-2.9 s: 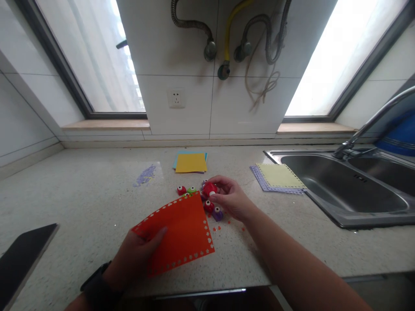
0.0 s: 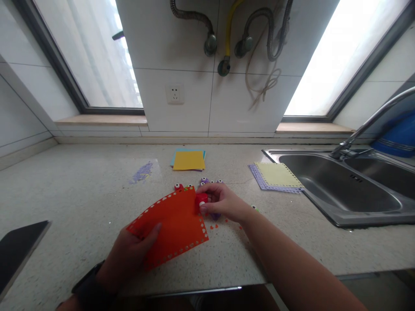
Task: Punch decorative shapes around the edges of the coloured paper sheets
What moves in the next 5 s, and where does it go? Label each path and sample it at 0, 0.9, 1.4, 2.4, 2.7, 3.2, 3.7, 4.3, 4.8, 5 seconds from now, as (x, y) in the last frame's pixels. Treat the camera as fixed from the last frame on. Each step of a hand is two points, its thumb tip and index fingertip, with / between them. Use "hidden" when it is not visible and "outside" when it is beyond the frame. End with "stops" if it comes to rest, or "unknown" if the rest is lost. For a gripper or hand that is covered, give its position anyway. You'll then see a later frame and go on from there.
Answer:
orange paper sheet: (171, 226) (168, 222) (169, 223) (168, 226) (167, 224) (170, 181) stops
red craft punch: (201, 200) (201, 204) (199, 204) (197, 207) (198, 205) (203, 186) (198, 193) (190, 199) stops
left hand: (163, 223)/(167, 220) (161, 220)/(164, 219) (162, 222)/(165, 220) (161, 224)/(166, 216) (152, 217)/(161, 214) (162, 220)/(179, 210) (178, 197)/(182, 198) (180, 203)/(181, 203) (181, 204)/(183, 206) (181, 205)/(183, 208)
right hand: (198, 211)/(195, 196) (197, 213)/(194, 201) (196, 211)/(195, 201) (196, 213)/(191, 200) (195, 207)/(193, 201) (205, 182)/(203, 181) (197, 191)/(195, 187) (189, 197)/(190, 197) (188, 201)/(187, 204) (188, 201)/(186, 205)

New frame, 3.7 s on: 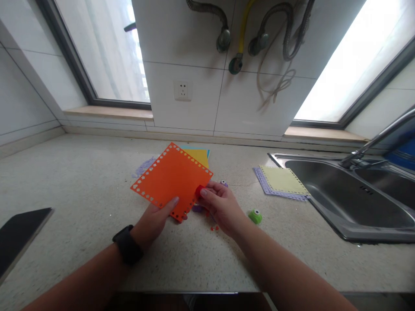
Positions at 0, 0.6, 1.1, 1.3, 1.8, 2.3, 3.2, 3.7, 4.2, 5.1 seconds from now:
red craft punch: (200, 192) (193, 198) stops
left hand: (180, 194)/(183, 196) (182, 200)/(183, 200) (182, 202)/(184, 204) (182, 202)/(184, 205) (182, 203)/(182, 207) (182, 202)/(186, 203) (184, 203)/(187, 205) (185, 203)/(187, 203) (185, 204)/(189, 202) (188, 206)/(188, 203)
right hand: (200, 190)/(198, 185) (192, 196)/(192, 196) (190, 199)/(189, 203) (190, 199)/(188, 203) (190, 199)/(187, 204) (191, 198)/(188, 202) stops

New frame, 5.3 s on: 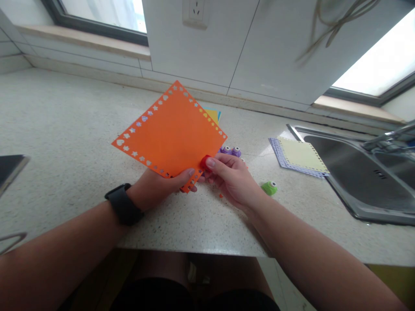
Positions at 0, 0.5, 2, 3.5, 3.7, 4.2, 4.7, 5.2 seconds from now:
orange paper sheet: (173, 134) (173, 135) (172, 134) (171, 136) (170, 136) (173, 131) (187, 133) (190, 134)
red craft punch: (206, 162) (206, 163) (206, 164) (211, 163) (219, 156) (223, 167) (205, 203) (199, 198)
left hand: (199, 170)/(198, 167) (199, 171)/(199, 166) (198, 170)/(199, 166) (193, 170)/(197, 165) (193, 168)/(197, 168) (184, 158)/(184, 172) (189, 160)/(187, 160) (185, 157)/(189, 151)
right hand: (205, 158)/(203, 167) (206, 158)/(204, 167) (206, 158)/(204, 168) (208, 160)/(212, 164) (220, 148)/(221, 158) (219, 166)/(218, 166) (199, 214)/(204, 207) (203, 181)/(203, 181)

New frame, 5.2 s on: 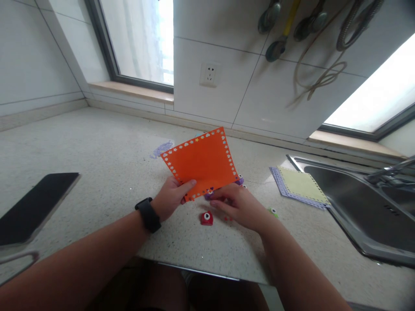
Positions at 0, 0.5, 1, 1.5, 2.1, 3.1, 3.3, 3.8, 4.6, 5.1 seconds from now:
orange paper sheet: (202, 164) (204, 166) (200, 161) (200, 160) (191, 156) (187, 153) (189, 155) (190, 155) (204, 173) (206, 198)
purple craft punch: hidden hidden hidden hidden (219, 184) (219, 184) (221, 185) (233, 173) (237, 182) (245, 197)
left hand: (198, 182)/(200, 177) (199, 184)/(201, 183) (201, 187)/(203, 195) (199, 184)/(201, 191) (197, 178)/(198, 186) (193, 175)/(197, 181) (195, 175)/(198, 182) (196, 176)/(198, 185) (187, 172)/(201, 180) (199, 186)/(204, 185)
right hand: (211, 203)/(210, 203) (229, 175)/(229, 183) (231, 174)/(229, 179) (251, 166)/(247, 168) (252, 170)/(249, 170) (220, 184)/(217, 179) (220, 187)/(219, 182) (229, 172)/(230, 172) (232, 186)/(225, 174) (244, 202)/(232, 190)

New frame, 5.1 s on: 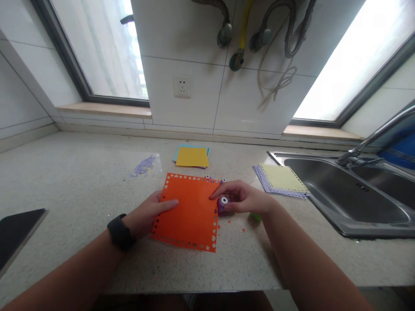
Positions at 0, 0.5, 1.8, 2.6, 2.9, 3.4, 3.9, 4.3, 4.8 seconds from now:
orange paper sheet: (188, 211) (187, 202) (188, 206) (187, 205) (187, 204) (187, 204) (184, 175) (176, 178) (177, 176)
purple craft punch: (223, 204) (225, 174) (222, 177) (220, 180) (215, 186) (214, 191) (215, 182) (202, 191) (199, 192)
right hand: (224, 208)/(213, 198) (227, 176)/(223, 169) (221, 182)/(222, 174) (218, 183)/(218, 175) (213, 184)/(211, 182) (211, 190)/(208, 186) (214, 178)/(210, 181) (200, 190)/(196, 184) (199, 188)/(197, 193)

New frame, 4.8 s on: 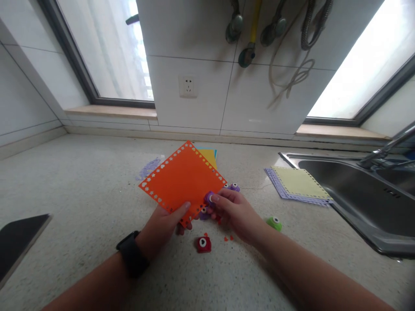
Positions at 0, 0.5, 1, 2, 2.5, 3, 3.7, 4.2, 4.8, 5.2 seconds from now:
orange paper sheet: (185, 181) (183, 183) (184, 185) (184, 184) (183, 185) (182, 184) (177, 179) (179, 179) (180, 179) (177, 178)
purple craft punch: (210, 200) (209, 199) (209, 199) (209, 201) (210, 201) (211, 202) (221, 199) (216, 228) (210, 228) (210, 228)
right hand: (209, 196)/(207, 200) (208, 197)/(206, 201) (208, 197)/(207, 202) (207, 198)/(209, 205) (208, 199)/(211, 205) (208, 199)/(211, 204) (220, 201)/(219, 202) (217, 239)/(221, 238) (219, 203)/(220, 211) (225, 194)/(224, 196)

